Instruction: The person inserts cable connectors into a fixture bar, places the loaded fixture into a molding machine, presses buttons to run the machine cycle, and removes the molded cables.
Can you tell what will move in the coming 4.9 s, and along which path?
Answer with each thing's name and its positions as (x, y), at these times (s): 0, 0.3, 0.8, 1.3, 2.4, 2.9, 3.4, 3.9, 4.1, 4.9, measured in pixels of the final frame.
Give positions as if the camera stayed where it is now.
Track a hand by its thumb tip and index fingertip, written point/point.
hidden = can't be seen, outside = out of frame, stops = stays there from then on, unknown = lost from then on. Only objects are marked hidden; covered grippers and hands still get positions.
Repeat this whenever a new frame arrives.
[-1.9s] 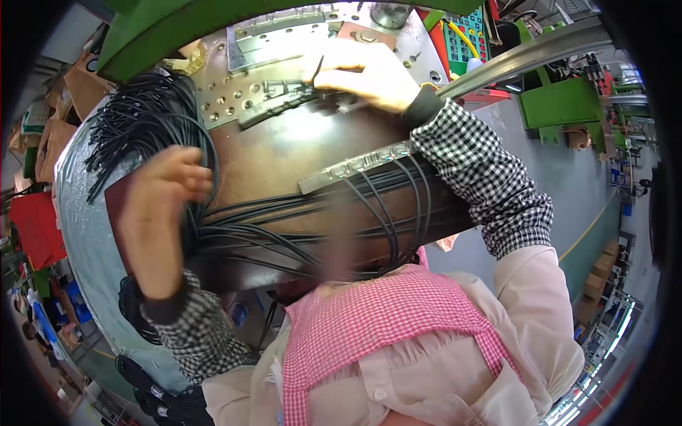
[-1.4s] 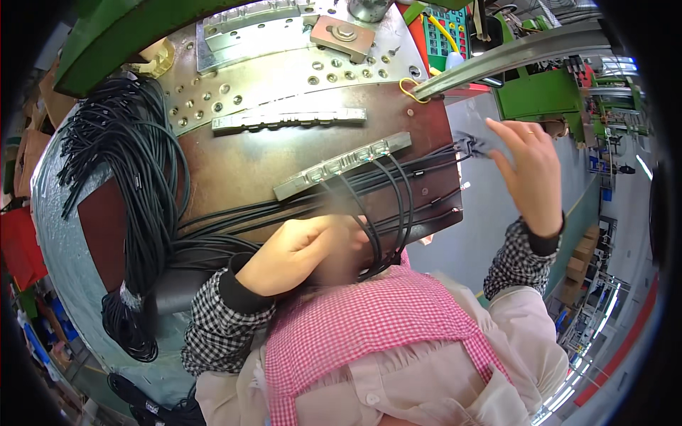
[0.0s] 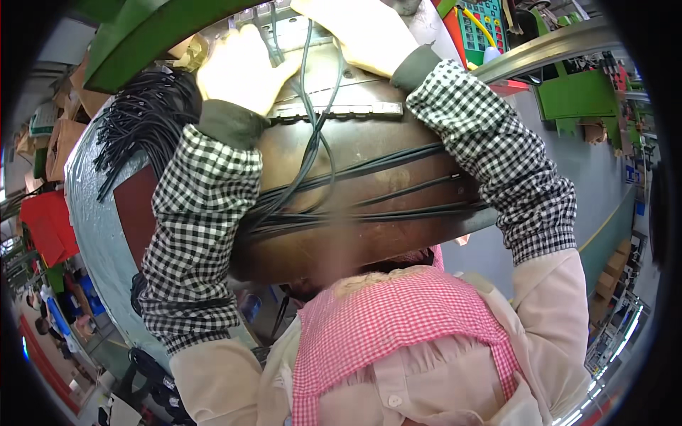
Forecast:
metal fixture bar: (328, 111) (328, 111) (328, 111) (328, 111) (328, 111) (328, 111) (328, 111) (328, 111) (325, 108) (375, 151)
metal fixture bar: (286, 13) (304, 18) (286, 13) stops
small bunch of black cables: (368, 186) (368, 186) (368, 186) (368, 186) (388, 182) (391, 166) (424, 143) (456, 247) (372, 187) (383, 201)
left hand: (290, 53)/(269, 33) (305, 47)/(290, 2) (281, 273)/(265, 261) (255, 269)/(265, 256) (418, 203)/(425, 174) (417, 175)/(420, 156) (401, 151)/(402, 143) (448, 250)/(456, 231) (371, 181)/(398, 172) (396, 209)/(411, 212)
right hand: (331, 23)/(314, 8) (349, 18)/(326, 1) (448, 228)/(432, 192) (446, 216)/(432, 197) (400, 405)/(372, 412) (396, 419)/(378, 412) (391, 293)/(380, 264) (474, 156)/(469, 130) (376, 125)/(365, 78) (391, 171)/(385, 152)

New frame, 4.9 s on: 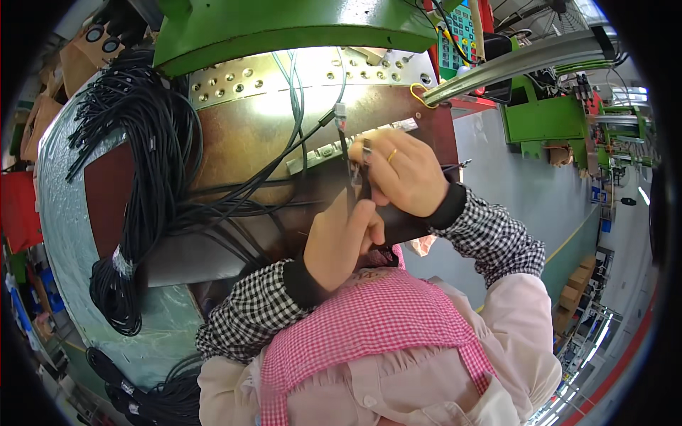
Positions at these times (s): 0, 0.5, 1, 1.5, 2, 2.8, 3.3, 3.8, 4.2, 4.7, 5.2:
metal fixture bar: hidden hidden hidden hidden hidden hidden (285, 13) (285, 13) (286, 9) (296, 56) (285, 76)
small bunch of black cables: (298, 133) (298, 133) (298, 133) (298, 133) (298, 133) (298, 133) (298, 133) (298, 133) (300, 115) (303, 112) (130, 99)
small bunch of black cables: (355, 192) (313, 197) (315, 193) (328, 199) (339, 195) (356, 196) (385, 220) (385, 216) (378, 210) stops
left hand: (366, 204)/(379, 209) (316, 193)/(342, 197) (325, 192)/(350, 207) (338, 206)/(359, 204) (360, 199)/(350, 196) (302, 156)/(339, 149) (377, 269)/(380, 261) (348, 222)/(357, 217) (289, 37)/(317, 46) (310, 111)/(318, 128) (76, 84)/(69, 83)
right hand: (362, 168)/(359, 148) (342, 155)/(338, 145) (353, 155)/(341, 139) (360, 156)/(360, 146) (376, 161)/(362, 142) (385, 154)/(383, 147) (404, 140)/(404, 129) (392, 153)/(396, 141) outside (302, 49)/(306, 73) (347, 90)/(333, 64)

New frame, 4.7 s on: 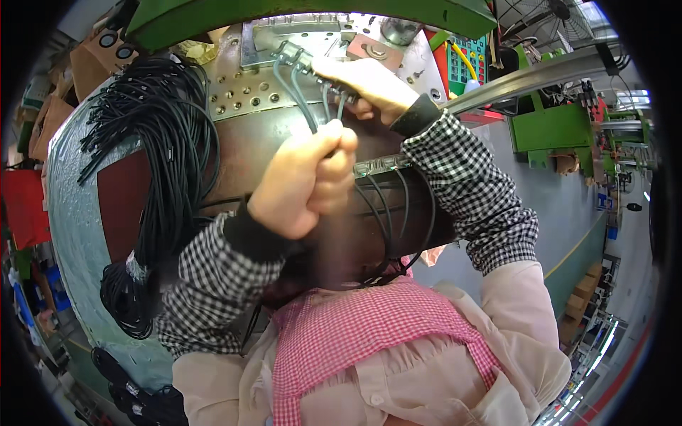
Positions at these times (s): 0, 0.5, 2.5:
metal fixture bar: (368, 167) (368, 167) (294, 20)
metal fixture bar: (318, 72) (307, 91) (309, 89)
small bunch of black cables: (325, 128) (149, 102) hidden
small bunch of black cables: (392, 224) (392, 224) (314, 128)
left hand: (332, 126)/(339, 143) (95, 83)/(87, 82) (232, 42)/(233, 23)
right hand: (323, 65)/(325, 88) (365, 106)/(352, 81) (348, 46)/(335, 25)

